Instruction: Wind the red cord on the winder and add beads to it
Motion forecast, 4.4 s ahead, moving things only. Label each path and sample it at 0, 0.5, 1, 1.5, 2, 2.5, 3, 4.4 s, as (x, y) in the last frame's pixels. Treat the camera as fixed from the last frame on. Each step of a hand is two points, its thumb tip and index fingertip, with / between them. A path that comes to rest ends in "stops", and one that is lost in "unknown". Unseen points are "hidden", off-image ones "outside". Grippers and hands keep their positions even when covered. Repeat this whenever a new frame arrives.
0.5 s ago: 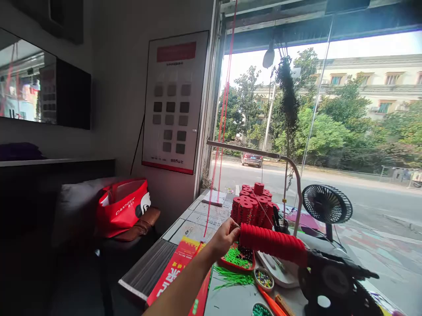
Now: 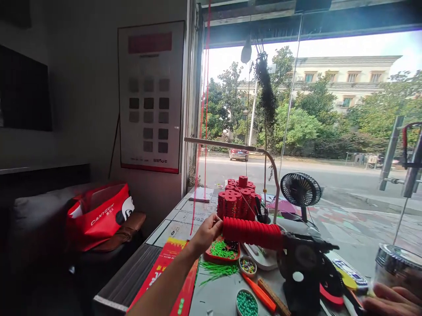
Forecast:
left hand: (223, 220)/(220, 227) (271, 255)/(258, 226) (269, 252)/(257, 229) (276, 244)/(273, 226) (279, 245)/(274, 221) (276, 239)/(271, 224) (278, 240)/(272, 226) (271, 241)/(260, 225)

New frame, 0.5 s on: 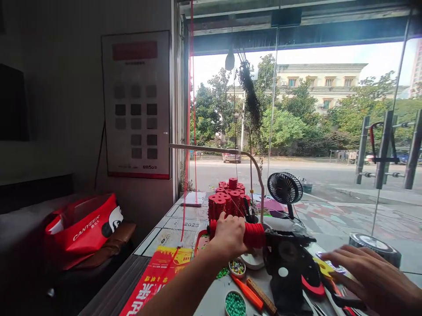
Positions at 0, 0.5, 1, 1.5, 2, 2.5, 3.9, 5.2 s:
left hand: (256, 253)/(245, 226) (254, 251)/(244, 229) (261, 242)/(258, 224) (264, 242)/(258, 220) (261, 238)/(256, 223) (262, 238)/(258, 225) (256, 239)/(247, 224) (228, 252)/(225, 213)
right hand: (310, 263)/(302, 252) (261, 243)/(256, 227) (262, 244)/(258, 227) (259, 227)/(261, 236) (258, 229)/(256, 224) (257, 225)/(259, 232) (247, 242)/(249, 232) (242, 243)/(238, 224)

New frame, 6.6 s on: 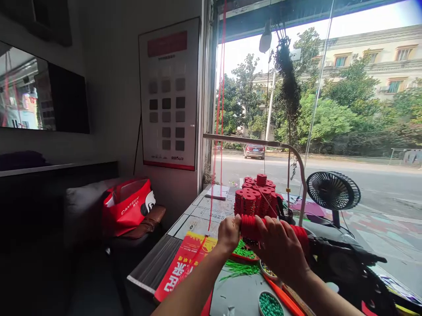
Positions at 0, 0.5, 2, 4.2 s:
left hand: (242, 214)/(241, 229) (242, 211)/(238, 231) (241, 211)/(239, 230) (238, 206)/(238, 213)

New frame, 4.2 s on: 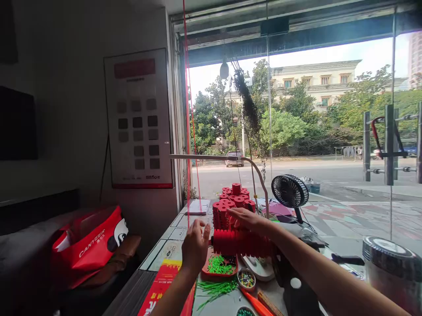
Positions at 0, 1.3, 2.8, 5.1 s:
left hand: (209, 224)/(211, 230) (277, 262)/(262, 234) (267, 266)/(256, 240) (228, 312)/(230, 303)
right hand: (226, 215)/(229, 217) (269, 253)/(263, 235) (268, 256)/(266, 244) (251, 315)/(247, 313)

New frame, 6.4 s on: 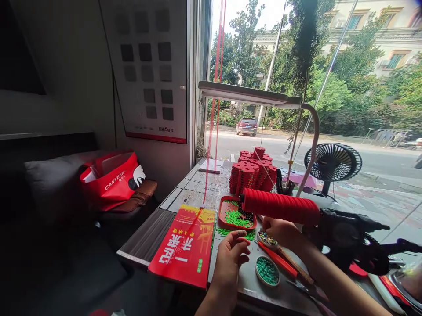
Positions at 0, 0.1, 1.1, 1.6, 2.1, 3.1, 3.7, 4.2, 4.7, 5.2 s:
handful of small multicolored beads: hidden hidden (229, 256) (232, 261) (237, 266) (238, 236) (238, 236) (240, 240) (243, 245) (244, 245)
left hand: (247, 243)/(245, 235) (243, 235)/(242, 228) (226, 233)/(229, 226) (229, 236)/(233, 228) (231, 238)/(237, 231) (235, 213)/(238, 209) (235, 212)/(238, 208) unknown

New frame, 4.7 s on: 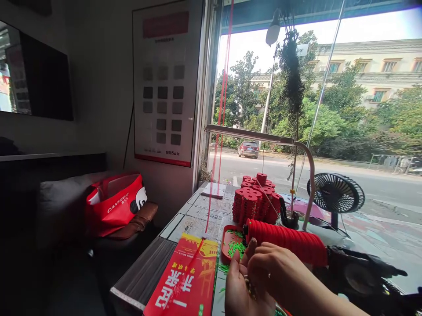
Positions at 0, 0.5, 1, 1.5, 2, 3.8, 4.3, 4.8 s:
left hand: (242, 247)/(253, 239) (246, 244)/(256, 234) (246, 247)/(249, 246) (245, 246)/(247, 246) (244, 246)/(246, 246) (245, 247)/(253, 246) stops
right hand: (253, 269)/(256, 286) (249, 271)/(256, 286) (264, 225)/(272, 226) (257, 224)/(258, 220) (249, 221)/(256, 220) (269, 257)/(273, 260) unknown

